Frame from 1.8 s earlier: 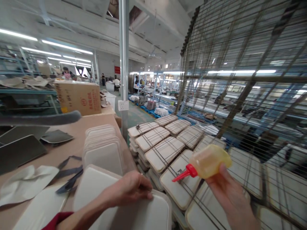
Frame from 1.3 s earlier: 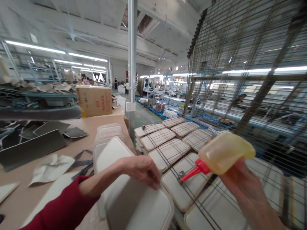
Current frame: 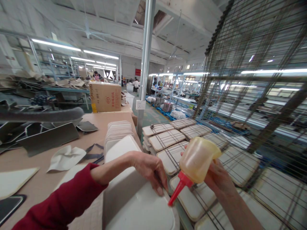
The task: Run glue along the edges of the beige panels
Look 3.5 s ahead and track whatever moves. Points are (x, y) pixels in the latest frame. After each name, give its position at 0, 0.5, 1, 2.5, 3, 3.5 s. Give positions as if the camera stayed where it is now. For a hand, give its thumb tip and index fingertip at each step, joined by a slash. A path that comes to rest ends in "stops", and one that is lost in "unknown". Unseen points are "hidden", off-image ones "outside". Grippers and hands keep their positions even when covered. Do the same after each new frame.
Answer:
yellow glue bottle with red nozzle: (198, 161) (200, 163) (211, 171) hidden (191, 174) hidden
beige rounded rectangular panel: (135, 198) (132, 202) (124, 199) outside (92, 221) (103, 208)
left hand: (165, 199)/(170, 202) (161, 202)/(168, 201) (157, 194)/(158, 191) (127, 176)/(128, 181) (121, 167)/(124, 170) (120, 160)/(122, 163)
right hand: (206, 159)/(197, 144) (212, 162)/(201, 145) (221, 172)/(211, 154) unknown

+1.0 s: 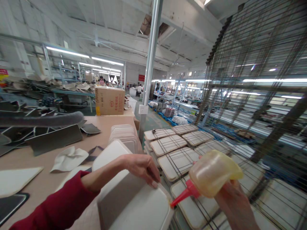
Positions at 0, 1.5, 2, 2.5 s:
yellow glue bottle with red nozzle: (211, 174) hidden (192, 177) hidden
beige rounded rectangular panel: (129, 195) (97, 226) (98, 215) (107, 206)
left hand: (160, 191)/(160, 191) (132, 174)/(132, 181) (126, 166)/(128, 170) (124, 161)/(126, 164)

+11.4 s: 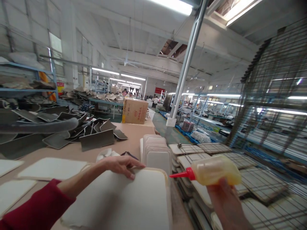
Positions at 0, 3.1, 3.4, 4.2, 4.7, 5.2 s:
yellow glue bottle with red nozzle: (213, 171) (209, 188) (214, 195) (215, 199) (211, 200) hidden
beige rounded rectangular panel: hidden (112, 196) (115, 197) (123, 199) (126, 199) (123, 202)
right hand: (220, 173)/(219, 164) (212, 194)/(211, 182) (218, 202)/(219, 192) (218, 207)/(227, 201) (213, 206)/(221, 203) unknown

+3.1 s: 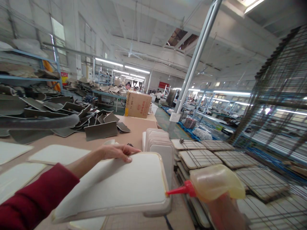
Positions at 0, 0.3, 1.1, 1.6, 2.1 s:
yellow glue bottle with red nozzle: (213, 183) (219, 190) (219, 194) (215, 195) hidden
beige rounded rectangular panel: (118, 184) (120, 185) (127, 187) (130, 187) (127, 190)
right hand: (217, 189)/(216, 178) (222, 197)/(223, 187) (221, 201)/(231, 196) (217, 200)/(224, 198) unknown

